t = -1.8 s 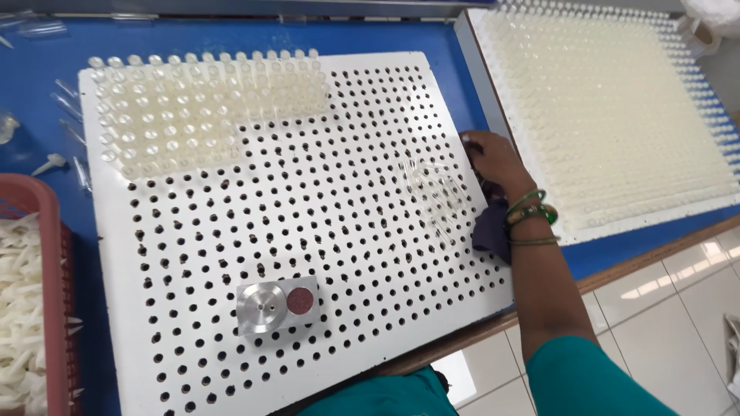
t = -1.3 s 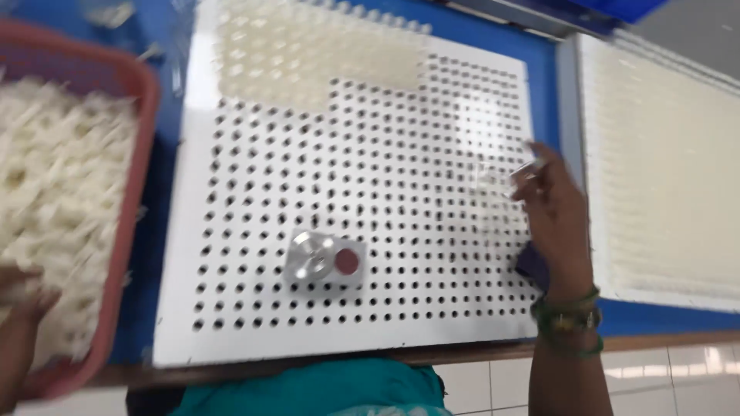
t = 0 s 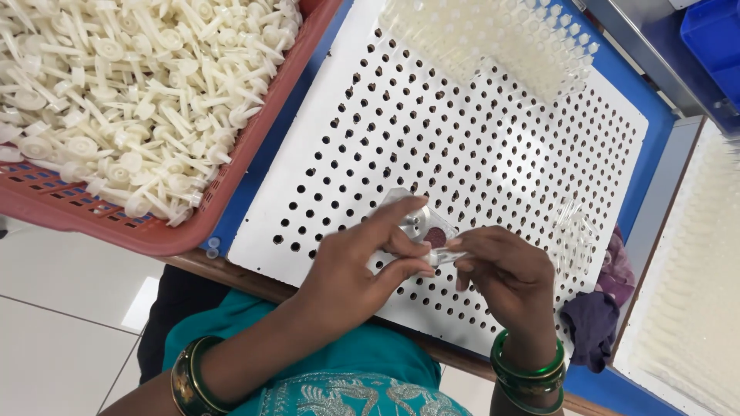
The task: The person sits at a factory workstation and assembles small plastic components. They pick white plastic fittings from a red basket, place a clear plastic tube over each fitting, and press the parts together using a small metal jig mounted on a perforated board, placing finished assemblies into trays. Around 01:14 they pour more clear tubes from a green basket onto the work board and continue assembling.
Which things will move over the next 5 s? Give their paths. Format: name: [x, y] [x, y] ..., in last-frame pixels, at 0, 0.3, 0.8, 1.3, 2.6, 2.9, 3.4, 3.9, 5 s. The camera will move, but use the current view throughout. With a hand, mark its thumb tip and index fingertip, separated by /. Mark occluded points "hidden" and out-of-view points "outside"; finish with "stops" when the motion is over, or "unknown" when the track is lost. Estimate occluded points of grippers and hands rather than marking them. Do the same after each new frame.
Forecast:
clear plastic tube: [449, 255] [445, 255] [524, 136] [550, 45] hidden hidden hidden hidden hidden
white plastic fitting: [432, 257] [433, 257] [505, 136] [534, 44] hidden hidden hidden hidden hidden
clear plastic tube: hidden hidden hidden hidden [546, 246] [482, 250] [488, 265] [471, 265] [584, 87]
white plastic fitting: hidden hidden hidden hidden hidden [241, 151] [399, 237] [462, 268] [570, 77]
left hand: [424, 270]/[422, 199] [430, 274]/[436, 222] [211, 171]/[186, 146] [197, 173]/[212, 142] [210, 153]/[224, 134] [231, 154]/[214, 132] [402, 253]/[409, 205] [448, 281]/[470, 241] [214, 150]/[201, 131]
right hand: [466, 260]/[459, 244] [465, 251]/[440, 244] [522, 148]/[521, 130] [542, 53]/[556, 37] [559, 262]/[552, 230] [482, 262]/[487, 242] [492, 279]/[502, 260] [491, 268]/[471, 254] [574, 83]/[593, 71]

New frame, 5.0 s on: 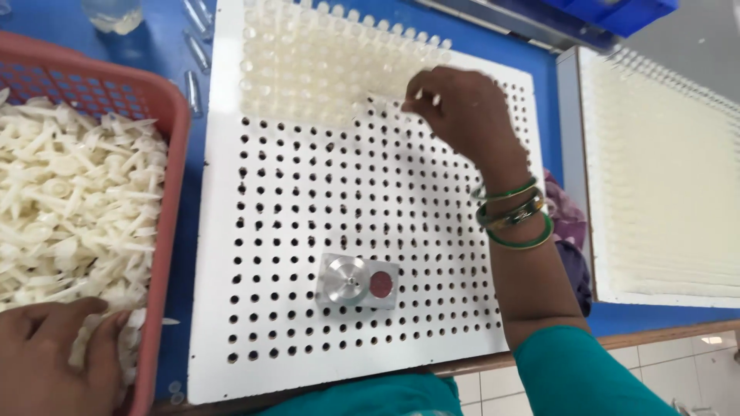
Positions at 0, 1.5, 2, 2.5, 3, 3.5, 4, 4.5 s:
clear plastic tube: hidden [513, 198] [414, 284] [413, 291] [389, 312] [390, 314] [384, 318] [406, 185]
white plastic fitting: hidden hidden [124, 334] [324, 347] [364, 335] [364, 336] [367, 333] [384, 189]
right hand: [401, 103]/[410, 87] [519, 205]/[525, 201] [428, 288]/[414, 273] [409, 303]/[413, 282] [401, 308]/[384, 302] [399, 310]/[381, 306] [398, 314]/[381, 307] [405, 193]/[403, 177]

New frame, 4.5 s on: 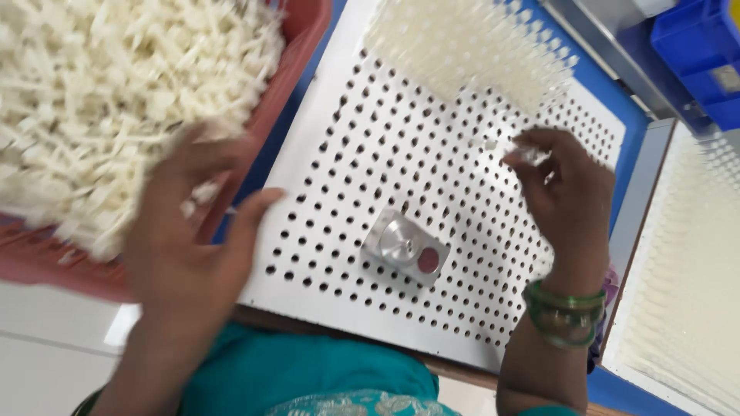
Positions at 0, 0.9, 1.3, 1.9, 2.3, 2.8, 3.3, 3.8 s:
clear plastic tube: hidden hidden [575, 246] [502, 266] [463, 264] [475, 272] [447, 272] [523, 153]
white plastic fitting: hidden hidden hidden [223, 164] [296, 232] [406, 273] [431, 277] [500, 150]
left hand: [284, 206]/[245, 149] [148, 196]/[165, 171] [158, 183]/[174, 163] [204, 142]/[211, 138] [296, 244]/[305, 220] [403, 283]/[407, 221] [415, 285]/[419, 234] [265, 196]/[220, 163]
right hand: [511, 159]/[518, 143] [600, 185]/[622, 170] [581, 245]/[585, 245] [505, 276]/[504, 256] [453, 278]/[464, 254] [469, 282]/[474, 261] [454, 273]/[448, 262] [514, 163]/[524, 146]

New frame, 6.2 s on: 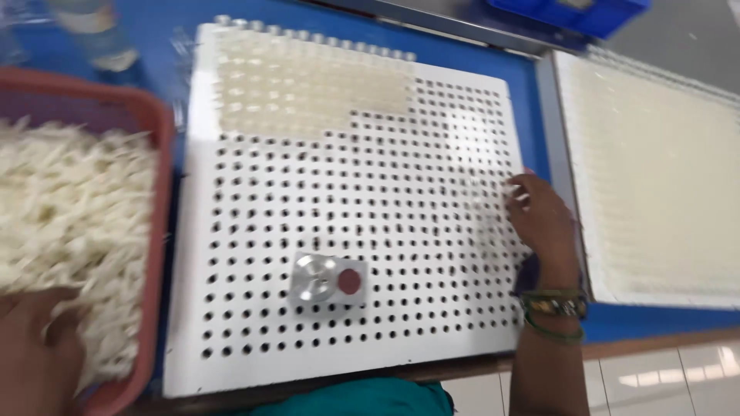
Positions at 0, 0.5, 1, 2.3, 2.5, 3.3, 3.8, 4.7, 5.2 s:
clear plastic tube: [511, 191] [340, 280] [344, 284] [324, 186] [341, 125] hidden hidden hidden hidden
white plastic fitting: hidden outside [234, 316] [308, 194] [325, 130] hidden hidden hidden hidden
clear plastic tube: hidden hidden hidden hidden hidden hidden [491, 230] [352, 275] [335, 277]
white plastic fitting: hidden hidden hidden hidden hidden hidden [106, 305] [7, 329] [308, 294]
left hand: [65, 322]/[63, 308] outside [245, 320]/[245, 294] [171, 305]/[114, 292] [53, 326]/outside [118, 327]/[110, 308] [105, 316]/[91, 302] [22, 326]/[13, 317] [299, 309]/[299, 301]
right hand: [504, 202]/[506, 185] [347, 293]/[342, 269] [344, 297]/[349, 273] [335, 197]/[327, 190] [331, 134]/[334, 118] [481, 230]/[499, 217] [495, 223]/[498, 217] [350, 286]/[357, 264] [347, 278]/[333, 273]

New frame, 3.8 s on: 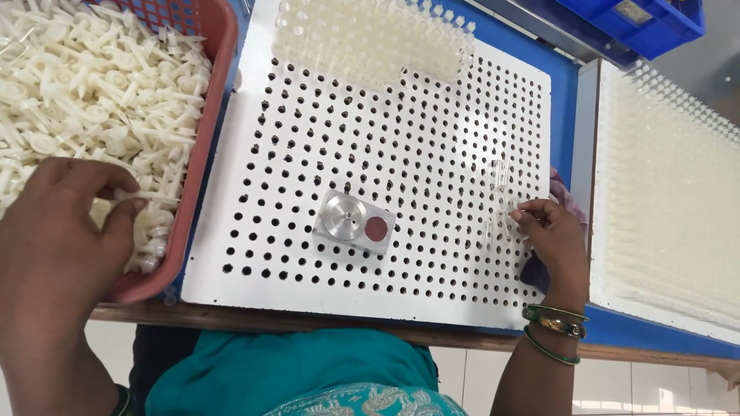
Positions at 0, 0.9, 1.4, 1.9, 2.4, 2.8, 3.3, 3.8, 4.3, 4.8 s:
clear plastic tube: [511, 220] [383, 226] [371, 222] [364, 231] [407, 96] hidden hidden hidden hidden hidden
white plastic fitting: [141, 196] [60, 185] [346, 229] [347, 237] [384, 98] hidden hidden hidden hidden hidden
clear plastic tube: hidden hidden hidden hidden hidden hidden [511, 198] [412, 213] [382, 230] [383, 234]
white plastic fitting: hidden hidden hidden hidden hidden hidden hidden [57, 163] [152, 212] [360, 244]
left hand: [139, 207]/[127, 190] [74, 186]/[68, 175] [335, 242]/[335, 235] [329, 268]/[344, 241] [125, 197]/[91, 171] [140, 222]/[130, 200] [123, 209]/[106, 202] [77, 175]/[61, 167] [180, 220]/[174, 206] [350, 256]/[351, 245]
right hand: [517, 213]/[520, 209] [379, 236]/[390, 216] [382, 225]/[371, 216] [377, 216]/[360, 224] [398, 110]/[409, 96] [422, 101]/[444, 74] [512, 195]/[526, 193] [419, 218]/[423, 202] [383, 241]/[383, 223] [394, 237]/[386, 223]

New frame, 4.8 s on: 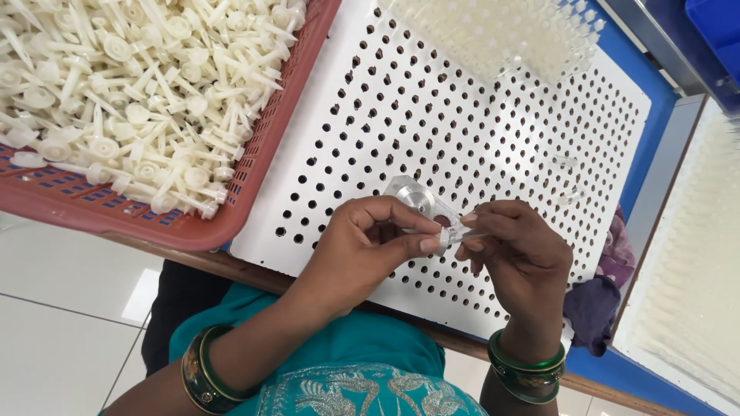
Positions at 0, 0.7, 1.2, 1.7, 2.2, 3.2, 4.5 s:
clear plastic tube: [465, 232] [565, 119] [573, 76] hidden hidden hidden hidden
white plastic fitting: [445, 237] [544, 114] [557, 73] hidden hidden hidden hidden
clear plastic tube: hidden hidden hidden [568, 180] [475, 222] [459, 241] hidden
white plastic fitting: hidden hidden hidden [237, 136] [198, 73] [446, 244] hidden
left hand: [432, 246]/[433, 235] [212, 137]/[187, 103] [231, 160]/[228, 133] [236, 130]/[222, 119] [192, 82]/[177, 102] [432, 254]/[435, 225] [156, 106]/[164, 85]
right hand: [474, 238]/[474, 223] [562, 131]/[574, 114] [557, 83]/[581, 52] [571, 186]/[580, 173] [469, 236]/[472, 214] [475, 243]/[457, 230] [584, 212]/[590, 200]

